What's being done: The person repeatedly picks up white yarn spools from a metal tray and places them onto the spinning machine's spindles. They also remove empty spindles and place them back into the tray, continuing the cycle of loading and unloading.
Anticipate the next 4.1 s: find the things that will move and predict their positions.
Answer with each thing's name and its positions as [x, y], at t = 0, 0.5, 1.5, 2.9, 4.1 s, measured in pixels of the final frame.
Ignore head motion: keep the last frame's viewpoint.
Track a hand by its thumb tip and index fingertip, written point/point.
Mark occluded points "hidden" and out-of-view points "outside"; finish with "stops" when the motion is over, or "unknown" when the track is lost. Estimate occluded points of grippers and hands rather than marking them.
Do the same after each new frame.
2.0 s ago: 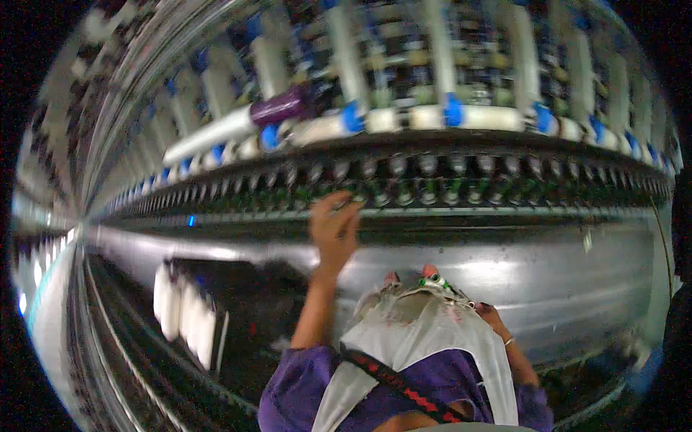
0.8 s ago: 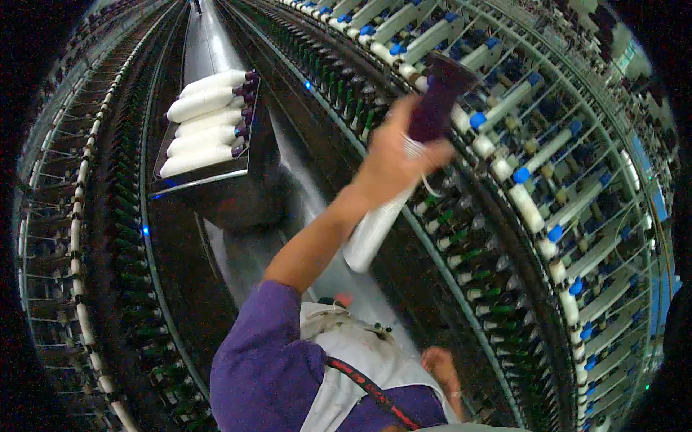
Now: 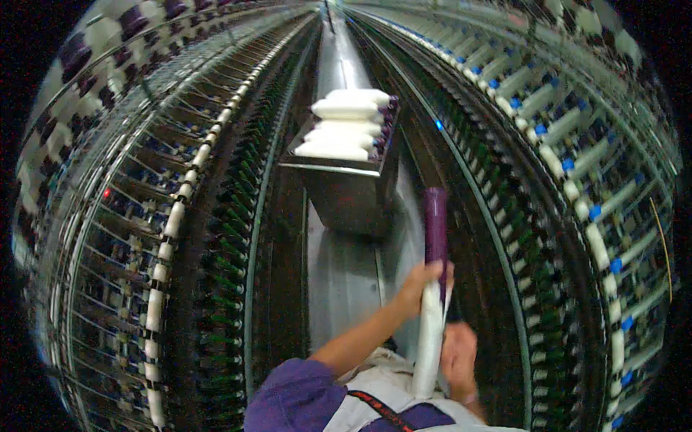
purple bobbin tube with little yarn: [434, 289] [386, 268] [322, 163] [387, 226] [387, 226]
left hand: [440, 265]/[449, 270] [396, 297]/[396, 296] [302, 145]/[290, 141] [335, 197]/[331, 184] [334, 197]/[337, 189]
right hand: [451, 335]/[448, 336] [425, 344]/[419, 334] [372, 199]/[374, 190] [401, 195]/[400, 196] [404, 288]/[407, 296]

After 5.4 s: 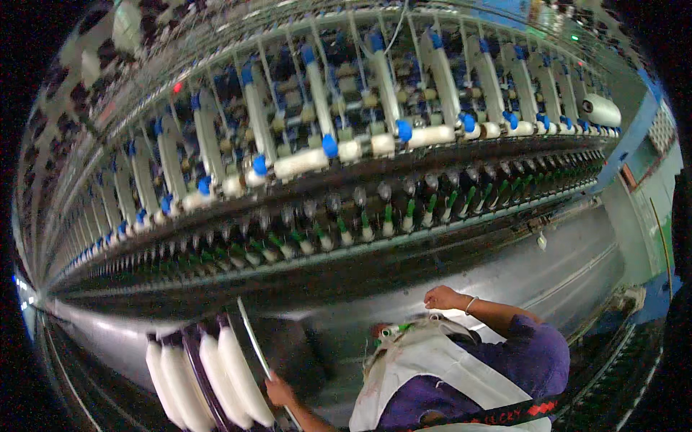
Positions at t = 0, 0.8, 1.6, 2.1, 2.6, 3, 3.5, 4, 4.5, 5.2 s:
metal tray cart: [238, 373] [287, 379] [305, 393] [311, 380] stops
full white yarn spool: [244, 376] [306, 369] [326, 381] [430, 303] [487, 259] [539, 152] [511, 97] [552, 101] stops
full white yarn spool: [178, 387] [178, 387] [178, 387] [178, 387] [178, 387] [178, 387] [178, 387] [178, 387] [178, 387] [231, 385]
left hand: [271, 371]/[269, 380] [345, 371]/[343, 382] [356, 392]/[348, 393] [464, 370]/[408, 323] [535, 259]/[505, 247] [560, 178]/[553, 162] [523, 255]/[505, 249] [491, 305]/[470, 299] [423, 392]/[403, 402] [415, 366]/[406, 380]
right hand: [425, 307]/[425, 305] [301, 313]/[283, 318] [390, 315]/[369, 306] [495, 337]/[470, 335] [543, 242]/[531, 217] [567, 163]/[572, 144] [563, 103]/[562, 89] [485, 180]/[477, 170] [270, 309]/[244, 300] [273, 406]/[243, 412]

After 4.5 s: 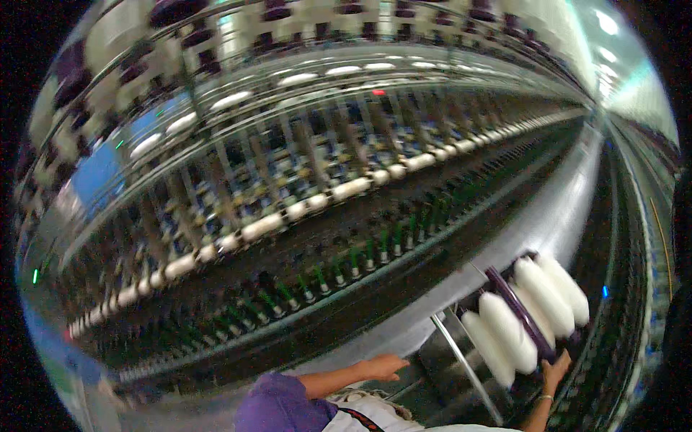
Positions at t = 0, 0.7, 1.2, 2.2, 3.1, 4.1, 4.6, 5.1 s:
full white yarn spool: [544, 297] [531, 290] [407, 328] [109, 398] [133, 342] hidden hidden [161, 240]
left hand: [394, 379]/[407, 363] [412, 398]/[412, 382] [409, 378]/[407, 367] outside/[208, 419] [165, 370]/[160, 355] [191, 264]/[174, 248] [400, 372]/[408, 363] [463, 387]/[472, 376]
right hand: [545, 361]/[565, 348] [503, 298]/[516, 275] [421, 367]/[411, 340] [199, 385]/[198, 420] [213, 335]/[208, 312] [381, 388]/[395, 374] [508, 394]/[517, 390] [514, 382]/[525, 369]

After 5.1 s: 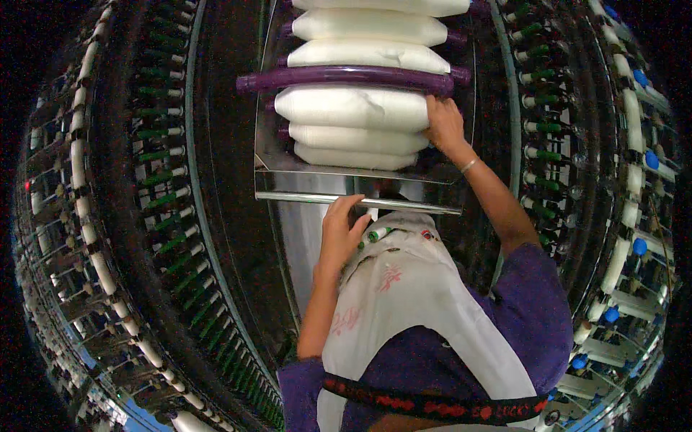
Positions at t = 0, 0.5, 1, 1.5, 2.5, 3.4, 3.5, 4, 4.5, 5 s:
metal tray cart: [357, 124] [353, 116] [353, 116] [353, 116] [351, 90] outside outside outside outside outside
full white yarn spool: [351, 109] [323, 183] [191, 328] [120, 349] hidden [92, 349] stops
left hand: [366, 218]/[361, 198] [324, 216]/[328, 182] [207, 340]/[188, 296] [121, 332]/[96, 349] [328, 190]/[328, 157] [323, 55]/[317, 22] [323, 50]/[317, 17] [306, 7]/outside [341, 5]/outside [343, 36]/[341, 36]
right hand: [430, 123]/[428, 102] [430, 225]/[405, 176] [240, 264]/[204, 240] [91, 291]/[87, 292] [404, 181]/[406, 160] [401, 36]/[390, 5] [399, 33]/[387, 1] [357, 6]/outside outside outside

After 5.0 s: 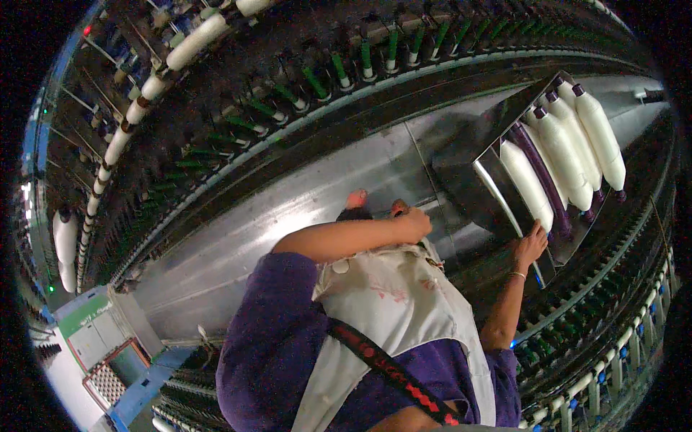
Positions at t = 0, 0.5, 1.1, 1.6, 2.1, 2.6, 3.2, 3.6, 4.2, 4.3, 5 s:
metal tray cart: [530, 184] [541, 194] [553, 161] stops
small green-tipped yarn bobbin: hidden hidden [374, 225] [312, 191] [323, 182] [488, 228] stops
left hand: [414, 238]/[416, 232] [407, 254]/[410, 246] [374, 224]/[376, 213] [279, 174]/[292, 164] [294, 165]/[296, 164] [366, 151]/[368, 166] [361, 190]/[366, 187] [367, 196]/[370, 189] [341, 154]/[340, 150] [349, 143]/[347, 141] [332, 129]/[336, 133]
right hand: [525, 236]/[540, 220] [547, 225]/[556, 215] [414, 245]/[413, 239] [354, 207]/[347, 195] [359, 207]/[357, 194] [373, 123]/[374, 121] [391, 229]/[399, 232] [370, 130]/[366, 137] [371, 167]/[365, 160] [388, 148]/[382, 152] [414, 103]/[414, 106]

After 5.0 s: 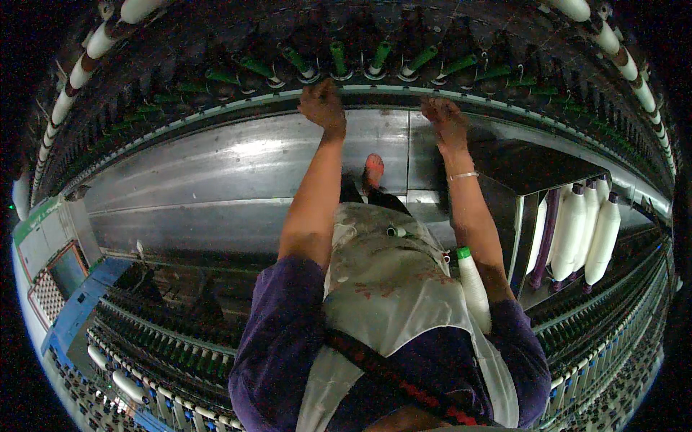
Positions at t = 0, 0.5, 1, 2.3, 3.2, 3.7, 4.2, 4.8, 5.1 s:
small green-tipped yarn bobbin: [475, 291] [475, 291] [475, 291] [475, 291] [475, 291] [446, 288] [414, 284] [399, 282] [395, 285]
thin wooden stick: hidden hidden hidden hidden hidden hidden [467, 42] [428, 21] hidden
left hand: [322, 84]/[325, 91] [333, 51]/[334, 44] [343, 77]/[332, 75] [347, 11]/[349, 8] [390, 262]/[423, 233] [446, 315]/[453, 308] [400, 316]/[416, 312] [382, 317]/[402, 307] [381, 317]/[400, 305]
right hand: [433, 103]/[430, 104] [398, 114]/[390, 117] [396, 147]/[384, 147] [387, 45]/[381, 40] [338, 6]/outside unknown

